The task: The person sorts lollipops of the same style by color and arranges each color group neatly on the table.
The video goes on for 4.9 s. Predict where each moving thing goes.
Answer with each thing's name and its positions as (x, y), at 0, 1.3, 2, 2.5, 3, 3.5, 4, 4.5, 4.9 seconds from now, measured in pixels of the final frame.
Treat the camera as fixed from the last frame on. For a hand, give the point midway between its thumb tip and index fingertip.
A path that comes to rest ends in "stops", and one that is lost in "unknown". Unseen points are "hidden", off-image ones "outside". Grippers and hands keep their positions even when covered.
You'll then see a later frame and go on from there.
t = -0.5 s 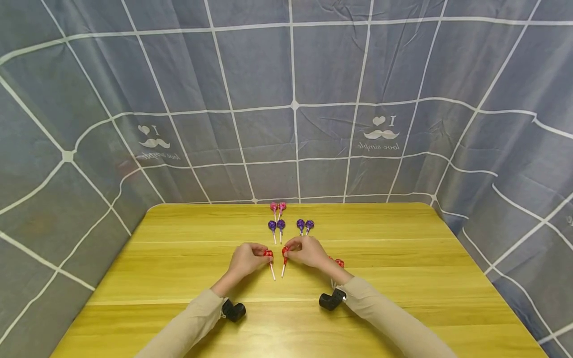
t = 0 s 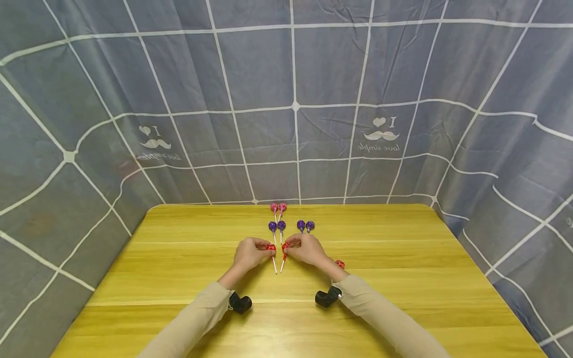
left hand: (269, 249) (270, 248) (270, 248) (268, 245) (278, 241) (301, 248) (317, 255) (327, 261) (327, 262)
right hand: (282, 248) (278, 246) (278, 248) (287, 243) (310, 240) (335, 245) (339, 255) (336, 260) (334, 263)

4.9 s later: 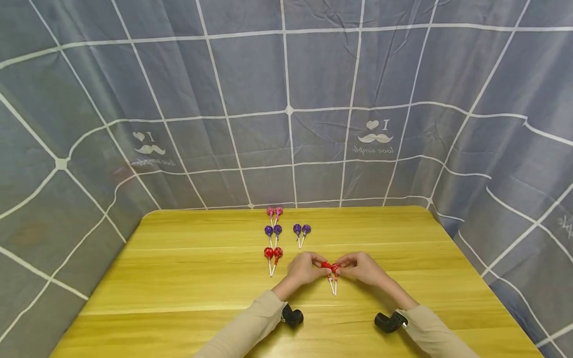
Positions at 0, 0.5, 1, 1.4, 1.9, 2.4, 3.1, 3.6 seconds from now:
red lollipop: (328, 271) (328, 271) (328, 271) (327, 273) (318, 274) (299, 267) (296, 260) (297, 259)
red lollipop: (336, 273) (336, 273) (336, 274) (334, 272) (333, 271) (320, 264) (308, 259) (306, 258)
left hand: (326, 268) (327, 268) (326, 267) (326, 268) (317, 265) (297, 257) (295, 253) (296, 252)
right hand: (333, 269) (334, 269) (333, 269) (332, 268) (330, 264) (317, 256) (305, 253) (303, 252)

